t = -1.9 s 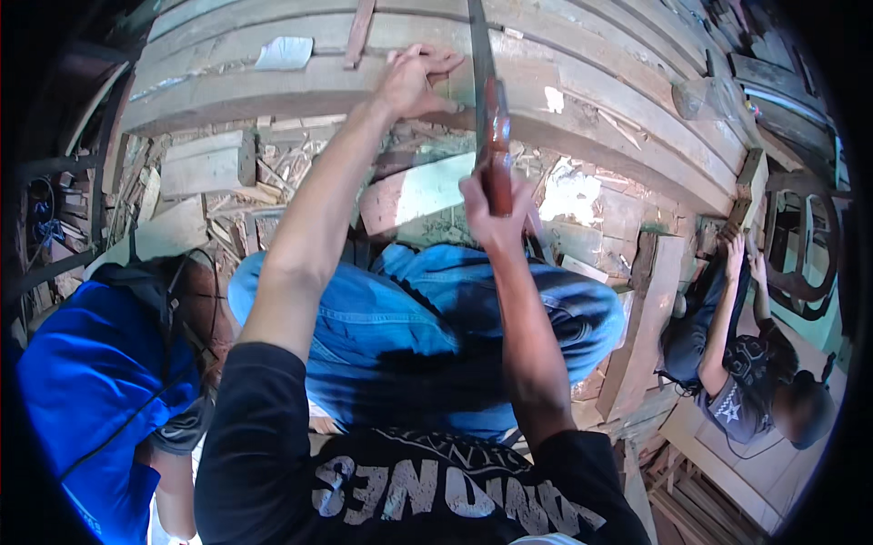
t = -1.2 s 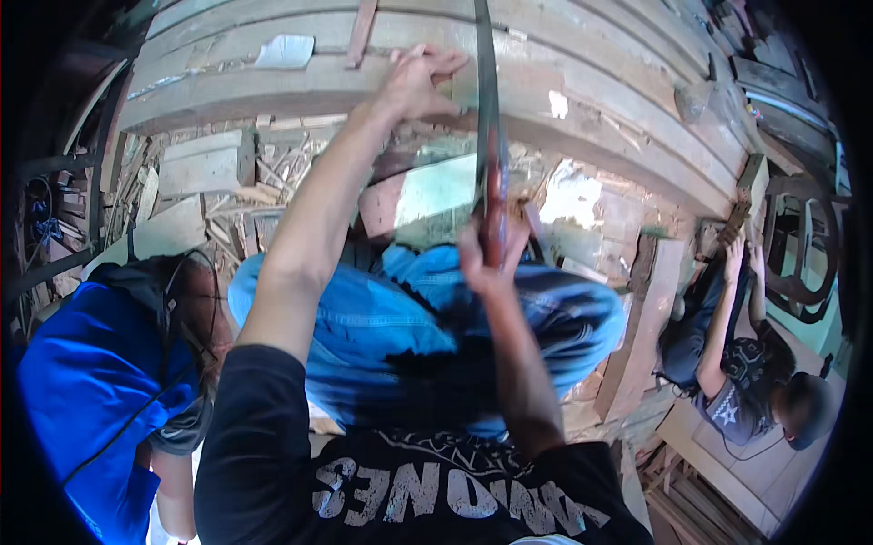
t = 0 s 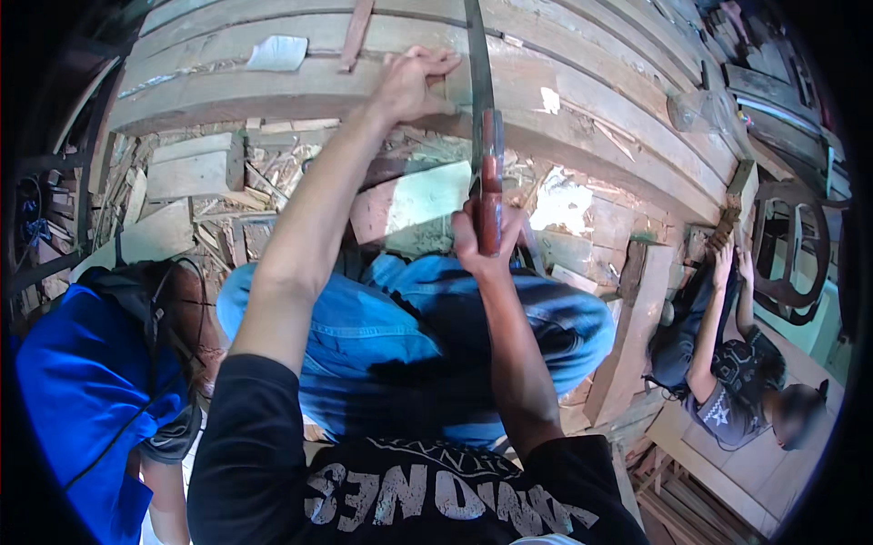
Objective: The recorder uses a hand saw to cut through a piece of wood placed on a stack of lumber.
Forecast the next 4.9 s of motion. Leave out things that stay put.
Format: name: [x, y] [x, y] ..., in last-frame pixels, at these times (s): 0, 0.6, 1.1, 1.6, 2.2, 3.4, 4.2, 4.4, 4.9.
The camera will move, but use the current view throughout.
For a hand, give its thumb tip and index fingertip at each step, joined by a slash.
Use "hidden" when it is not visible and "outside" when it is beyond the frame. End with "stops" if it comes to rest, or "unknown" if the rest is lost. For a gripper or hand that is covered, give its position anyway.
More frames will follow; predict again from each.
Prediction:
hand saw with red-brown handle: [484, 104] [486, 135] [490, 102] [482, 126] [483, 115] [485, 101] [485, 106] [492, 101] [485, 128]
small flat wood piece: [501, 84] [500, 89] [501, 89] [501, 90] [497, 85] [505, 84] [504, 104] stops
right hand: [458, 215]/[469, 226] [469, 254]/[473, 257] [465, 211]/[478, 227] [459, 232]/[463, 231] [467, 228]/[476, 242] [458, 204]/[473, 219] [456, 205]/[465, 216] [464, 216]/[474, 228] [460, 225]/[468, 236]

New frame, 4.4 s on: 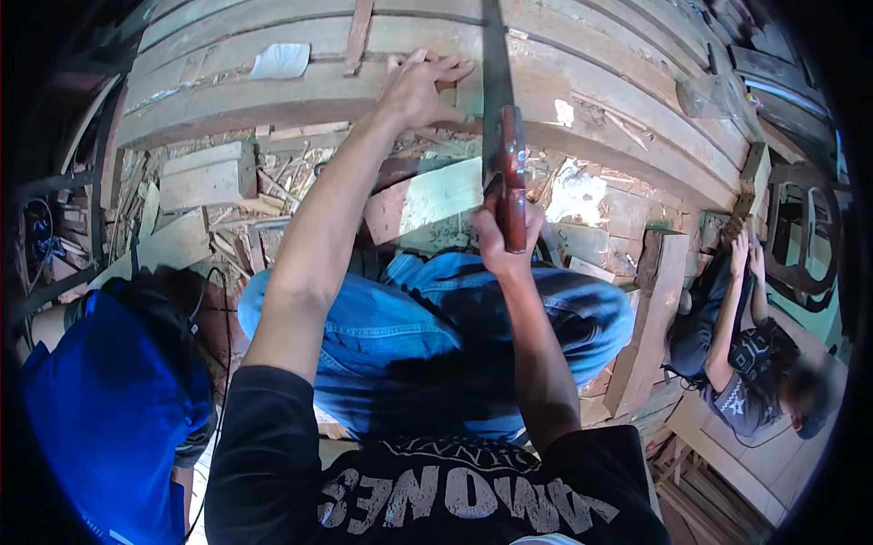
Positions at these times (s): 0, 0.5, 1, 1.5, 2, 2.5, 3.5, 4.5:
hand saw with red-brown handle: [501, 98] [495, 126] [498, 125] [504, 100] [500, 124] [500, 92] [494, 105] [514, 124]
right hand: [478, 215]/[489, 227] [475, 225]/[483, 235] [470, 221]/[482, 234] [480, 205]/[491, 155] [478, 225]/[488, 235] [480, 201]/[486, 188] [473, 213]/[482, 215] [498, 262]/[507, 272]

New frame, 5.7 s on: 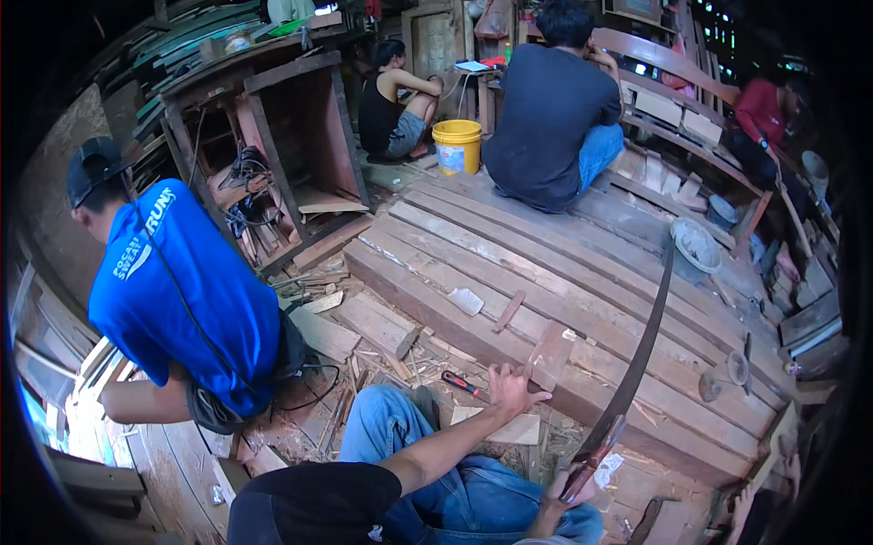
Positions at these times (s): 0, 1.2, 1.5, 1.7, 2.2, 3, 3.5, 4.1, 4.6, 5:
hand saw with red-brown handle: [632, 379] [619, 395] [617, 392] [609, 393] [593, 392] [556, 377] [557, 364] [554, 388] stops
small flat wood piece: [548, 357] [567, 371] [566, 355] [549, 356] [553, 361] [539, 361] stops
left hand: [548, 395]/[529, 362] [546, 394]/[571, 341] [545, 382]/[547, 321] [545, 387]/[533, 331] [548, 385]/[550, 340] [541, 382]/[551, 340] stops
right hand: [564, 468]/[567, 473] [556, 472]/[562, 480] [551, 464]/[557, 473] [549, 469]/[558, 475] [538, 465]/[547, 475] [519, 448]/[527, 452] [532, 436]/[533, 447] [519, 454]/[523, 459] [527, 439]/[530, 449] [527, 441]/[531, 454]

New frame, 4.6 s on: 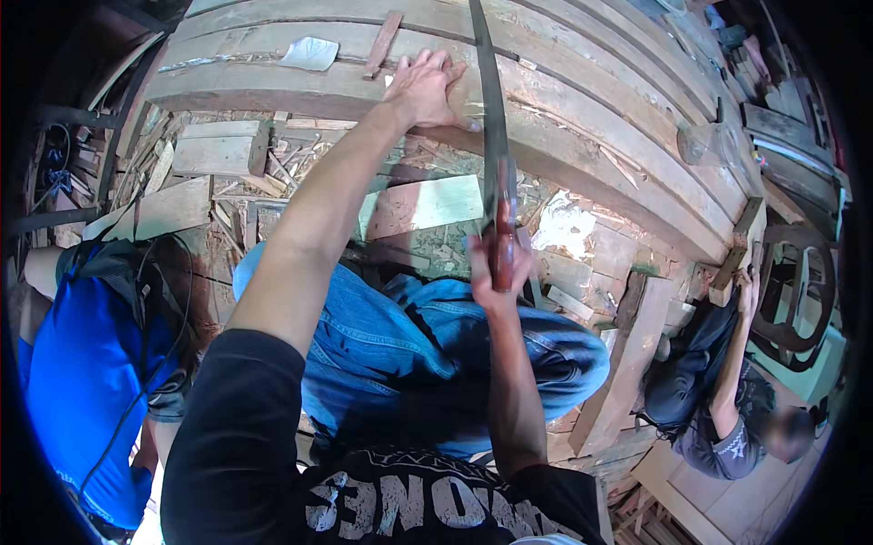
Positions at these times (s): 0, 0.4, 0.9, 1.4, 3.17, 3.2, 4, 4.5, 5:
hand saw with red-brown handle: [496, 136] [494, 138] [491, 130] [490, 151] [494, 137] [491, 124] [485, 129] [492, 139] [482, 158]
left hand: [470, 129]/[460, 64] [462, 123]/[461, 67] [460, 120]/[462, 66] [458, 124]/[461, 70] [465, 135]/[469, 81] stops
right hand: [473, 235]/[481, 249] [473, 235]/[483, 253] [464, 242]/[471, 245] [465, 249]/[474, 267] [462, 258]/[476, 246] [460, 247]/[471, 249] [448, 237]/[457, 257] [457, 230]/[462, 242] [455, 233]/[463, 223]

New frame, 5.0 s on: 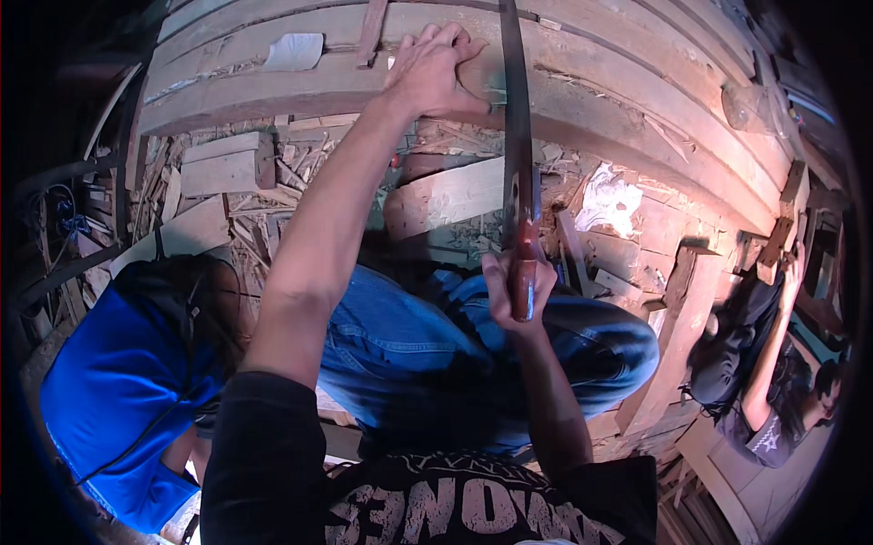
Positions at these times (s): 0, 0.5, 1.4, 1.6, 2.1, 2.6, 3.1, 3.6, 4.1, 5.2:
hand saw with red-brown handle: [518, 143] [526, 125] [517, 139] [528, 122] [531, 81] [530, 109] [524, 136] [515, 162] [513, 153] [532, 120]
right hand: [495, 234]/[503, 222] [494, 242]/[504, 263] [487, 236]/[491, 242] [494, 245]/[495, 250] [486, 203]/[501, 221] [492, 202]/[505, 226] [494, 226]/[503, 244] [491, 265]/[498, 276] [484, 257]/[498, 275] [497, 214]/[505, 210]

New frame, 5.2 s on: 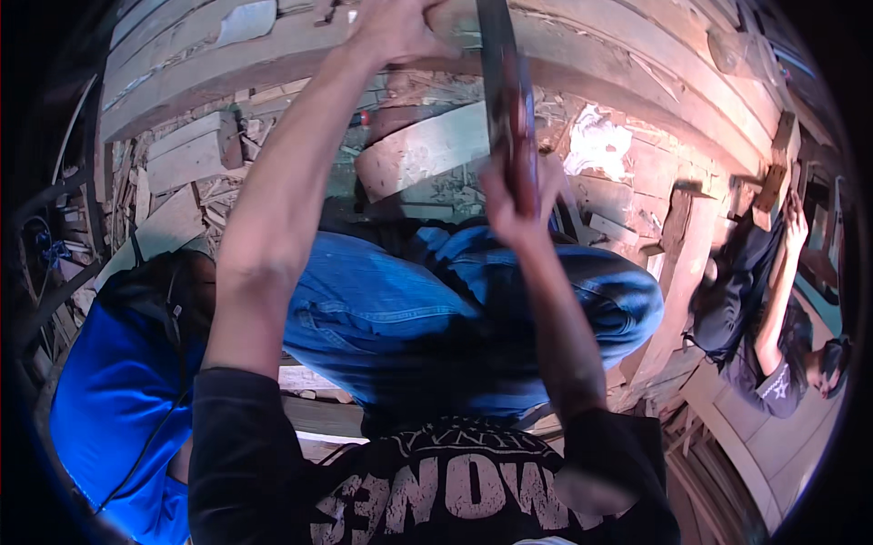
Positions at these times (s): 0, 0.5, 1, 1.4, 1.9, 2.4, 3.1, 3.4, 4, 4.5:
hand saw with red-brown handle: [502, 61] [499, 78] [492, 54] [496, 69] [494, 72] [487, 59] [505, 61] [541, 70] [641, 173] [638, 180]
small flat wood piece: [442, 23] [446, 31] [441, 34] [443, 30] [444, 29] [439, 29] [446, 21] [464, 39] [488, 60] [420, 40]
left hand: [457, 54]/outside [453, 69]/[451, 7] [442, 61]/[443, 1] [454, 57]/outside [452, 56]/outside [441, 58]/outside [457, 42]/outside [472, 77]/[481, 6] [561, 121]/outside [504, 82]/[484, 19]
right hand: [475, 163]/[483, 157] [472, 185]/[482, 180] [471, 154]/[486, 168] [476, 165]/[485, 174] [473, 175]/[486, 194] [465, 174]/[472, 126] [486, 175]/[506, 200] [517, 222]/[534, 237] [556, 402]/[585, 399] [536, 432]/[559, 421]

